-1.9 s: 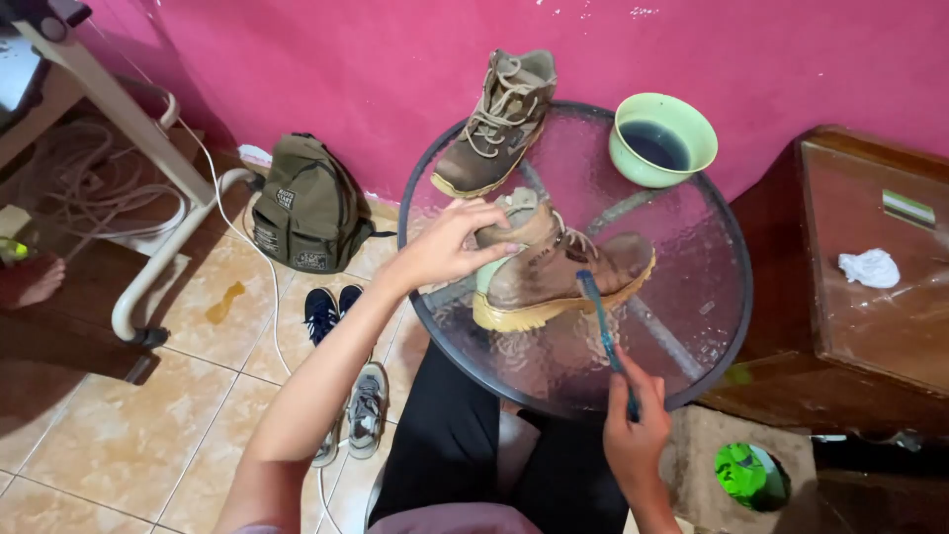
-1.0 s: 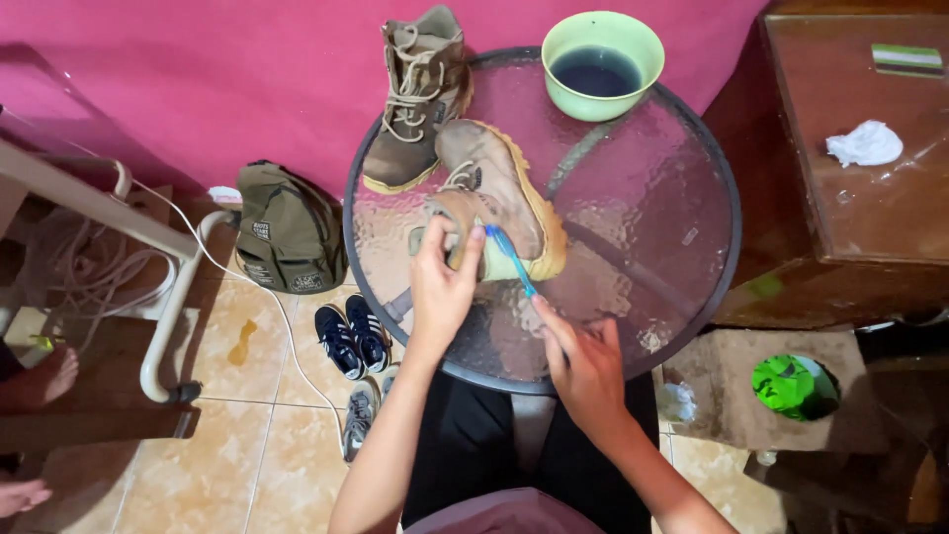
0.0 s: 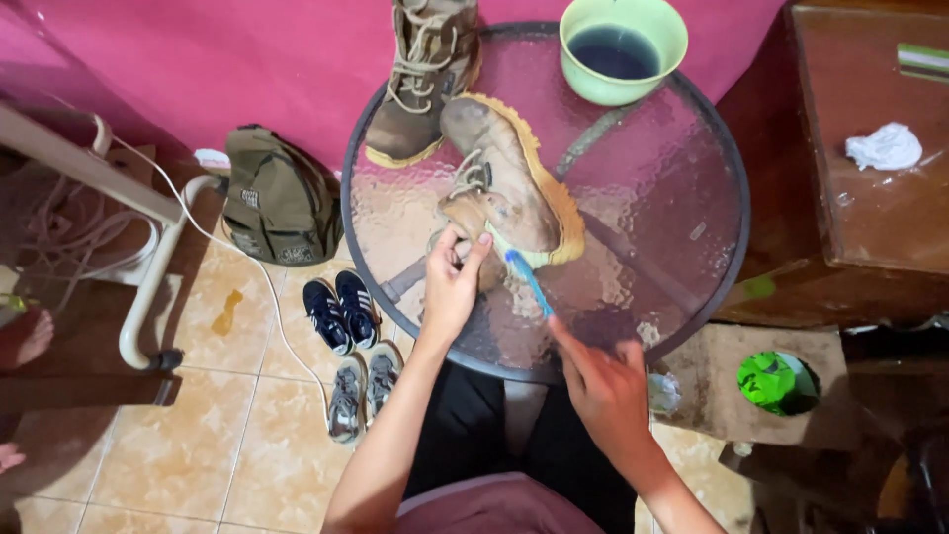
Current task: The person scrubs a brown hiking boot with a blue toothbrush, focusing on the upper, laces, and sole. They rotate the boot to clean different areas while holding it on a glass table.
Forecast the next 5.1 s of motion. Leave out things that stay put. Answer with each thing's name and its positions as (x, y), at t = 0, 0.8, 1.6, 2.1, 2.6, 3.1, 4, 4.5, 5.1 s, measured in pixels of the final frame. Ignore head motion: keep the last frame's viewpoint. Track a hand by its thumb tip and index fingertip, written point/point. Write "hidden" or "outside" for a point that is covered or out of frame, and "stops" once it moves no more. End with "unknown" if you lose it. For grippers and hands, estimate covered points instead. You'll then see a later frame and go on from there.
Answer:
brown hiking boot with yellow sole: (506, 185) (502, 188) (496, 191) (495, 190) (489, 192) (491, 195) (502, 200) (513, 237) (505, 227)
blue toothbrush: (534, 288) (526, 293) (506, 273) (521, 301) (516, 293) (519, 295) (546, 308) (622, 318) (623, 281)
left hand: (487, 235)/(481, 251) (477, 236)/(456, 262) (472, 239)/(455, 265) (470, 238)/(455, 262) (468, 238)/(456, 258) (472, 237)/(461, 256) (514, 295)/(476, 288) (506, 256)/(485, 217) (617, 239)/(596, 194)
right hand: (568, 347)/(555, 320) (571, 354)/(547, 329) (549, 331)/(524, 305) (563, 358)/(542, 335) (552, 354)/(537, 330) (553, 357)/(537, 333) (579, 366)/(565, 341) (635, 373)/(644, 334) (622, 336)/(623, 302)

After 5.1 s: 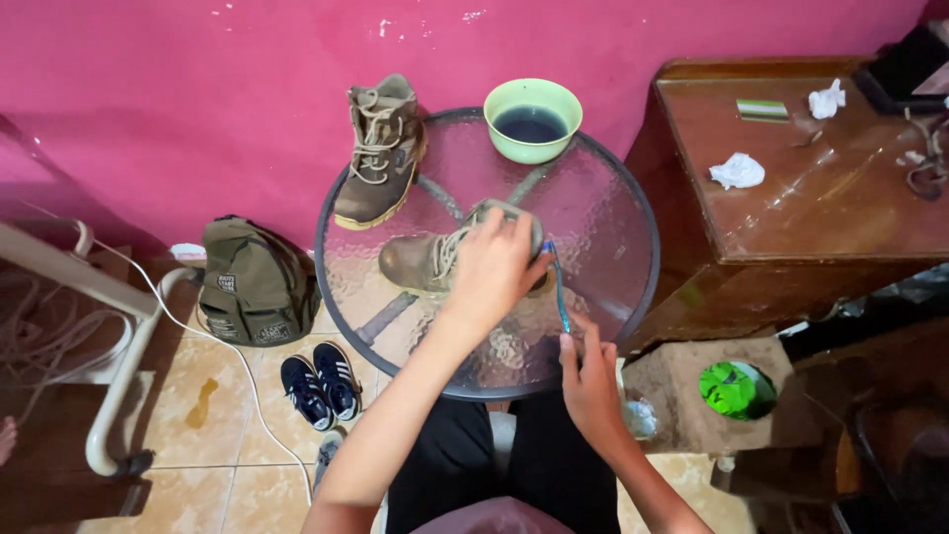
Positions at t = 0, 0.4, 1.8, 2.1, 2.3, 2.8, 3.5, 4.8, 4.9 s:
brown hiking boot with yellow sole: (457, 258) (464, 252) (446, 245) (444, 244) (435, 251) (417, 263) stops
blue toothbrush: (560, 294) (550, 275) (516, 264) (524, 256) (520, 263) (512, 272) (488, 284) (453, 291) (462, 285)
left hand: (548, 257)/(524, 224) (510, 264)/(490, 232) (486, 224)/(464, 227) (484, 223)/(461, 226) (473, 232)/(452, 235) (455, 252)/(429, 253) (451, 249)/(428, 246) stops
right hand: (566, 339)/(565, 312) (546, 302)/(552, 278) (512, 293)/(519, 275) (518, 285)/(528, 267) (523, 288)/(528, 274) (510, 296)/(511, 278) (490, 325)/(490, 296) (432, 331)/(445, 309) (447, 322)/(458, 303)

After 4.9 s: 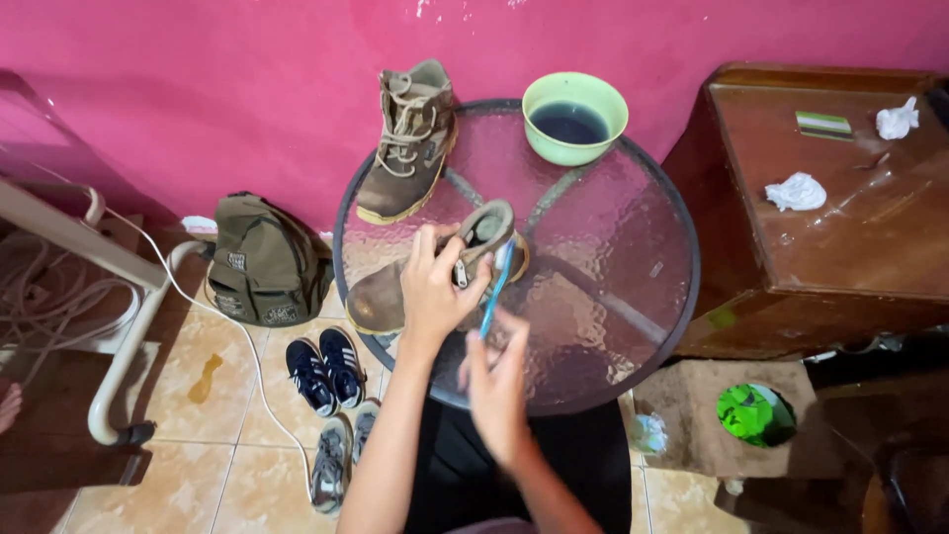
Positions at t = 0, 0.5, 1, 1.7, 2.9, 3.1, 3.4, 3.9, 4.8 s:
blue toothbrush: (494, 297) (516, 273) (502, 303) (508, 292) (537, 292) (537, 311) (535, 308) (537, 312) (534, 295)
left hand: (485, 254)/(462, 256) (487, 256)/(462, 260) (487, 255)/(462, 260) (485, 256)/(462, 256) (469, 267)/(451, 259) (467, 268)/(450, 259) (467, 267)/(448, 260) (468, 266)/(449, 258) (475, 275)/(452, 266)
right hand: (475, 336)/(488, 315) (508, 310)/(513, 289) (497, 349)/(501, 327) (500, 337)/(502, 314) (540, 327)/(538, 306) (544, 353)/(538, 331) (537, 352)/(534, 330) (543, 355)/(537, 345) (536, 332)/(535, 305)

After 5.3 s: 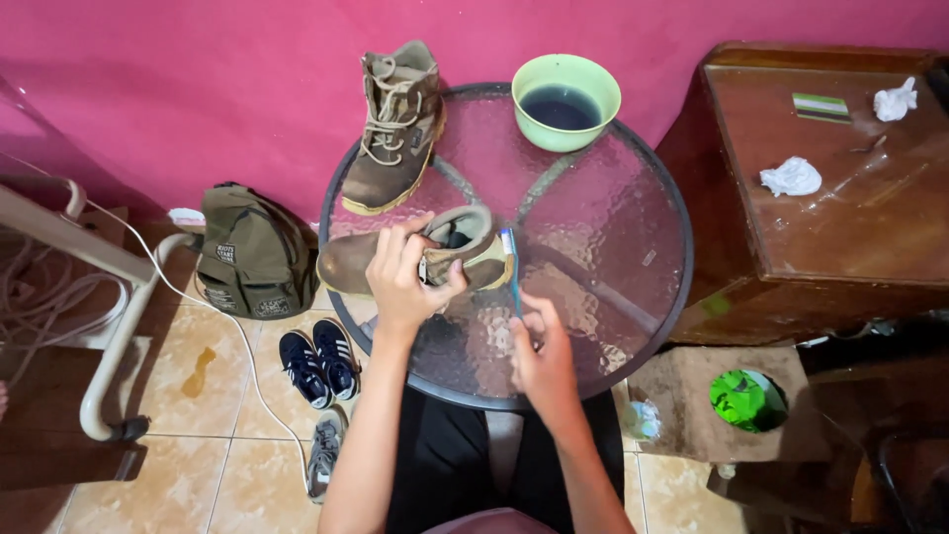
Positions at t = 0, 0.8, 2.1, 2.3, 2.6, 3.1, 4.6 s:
blue toothbrush: (515, 282) (502, 269) (509, 302) (508, 310) (505, 321) (501, 311) (507, 311)
left hand: (460, 259)/(432, 255) (452, 252)/(428, 253) (488, 252)/(465, 264) (473, 253)/(459, 270) (462, 272)/(455, 279) (459, 278)/(451, 289) (477, 239)/(464, 254)
right hand: (518, 321)/(516, 296) (496, 310)/(500, 282) (512, 340)/(508, 317) (512, 352)/(507, 332) (515, 371)/(509, 342) (509, 351)/(504, 333) (506, 359)/(506, 330)

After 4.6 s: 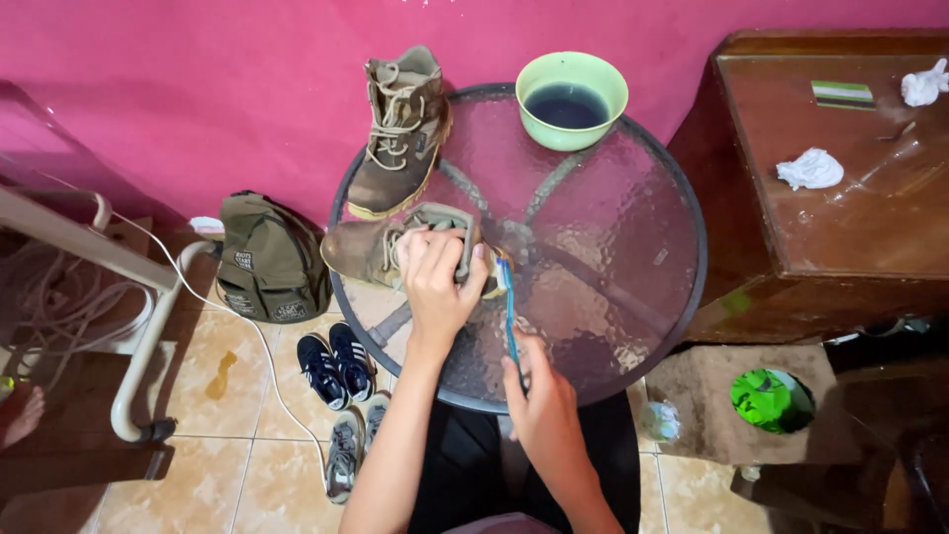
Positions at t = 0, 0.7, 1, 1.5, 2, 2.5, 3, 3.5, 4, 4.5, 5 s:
blue toothbrush: (510, 316) (512, 317) (511, 315) (520, 300) (519, 312) (524, 291) (514, 311) (525, 290) (523, 302) (523, 303) (528, 277)
left hand: (476, 245)/(464, 259) (478, 239)/(466, 255) (481, 232)/(470, 250) (499, 202)/(485, 216) (502, 205)/(487, 216) (503, 205)/(488, 215) (501, 208)/(484, 226) (501, 210)/(484, 226) (502, 208)/(486, 218) stops
right hand: (509, 364)/(509, 335) (507, 363)/(511, 333) (504, 358)/(510, 324) (509, 338)/(514, 307) (509, 347)/(513, 327) (513, 327)/(521, 300) (506, 347)/(512, 331) (518, 323)/(522, 306) (513, 342)/(521, 316) (516, 338)/(522, 314) (522, 311)/(532, 290)

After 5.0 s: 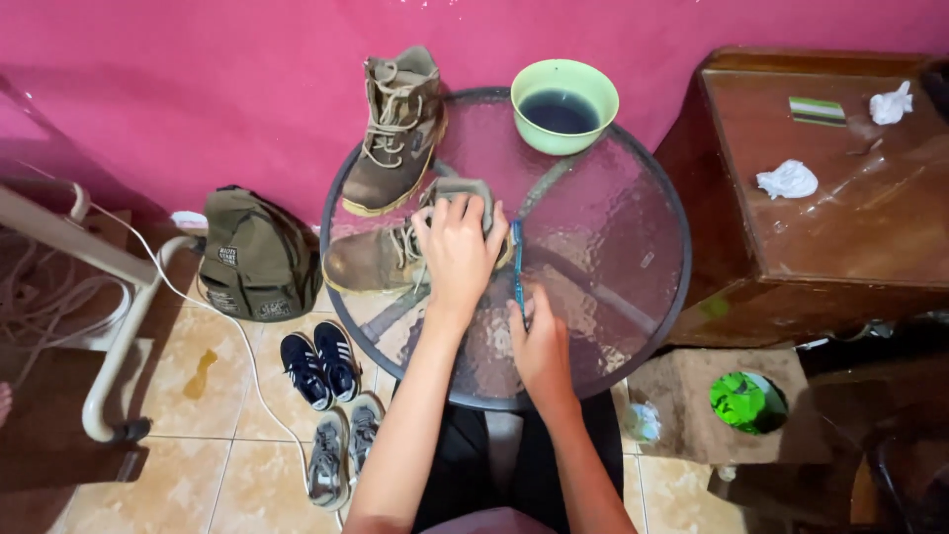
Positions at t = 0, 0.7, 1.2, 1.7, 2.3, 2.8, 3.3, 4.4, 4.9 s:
brown hiking boot with yellow sole: (420, 246) (423, 251) (422, 263) (417, 266) (418, 267) (415, 269) (414, 265) (414, 280) (462, 277)
blue toothbrush: (519, 274) (523, 297) (522, 299) (535, 307) (521, 301) (526, 300) (535, 302) (559, 306) (574, 305)
left hand: (498, 207)/(482, 215) (500, 252)/(483, 265) (486, 304)/(462, 319) (483, 304)/(459, 322) (486, 304)/(459, 325) (479, 316)/(459, 331) (476, 321)/(460, 329) (475, 333)/(452, 343) (437, 346)/(427, 353)
right hand: (513, 308)/(523, 287) (518, 333)/(521, 307) (523, 339)/(520, 316) (542, 347)/(538, 330) (522, 342)/(520, 317) (538, 343)/(531, 320) (553, 341)/(545, 313) (574, 336)/(564, 312) (595, 340)/(583, 315)

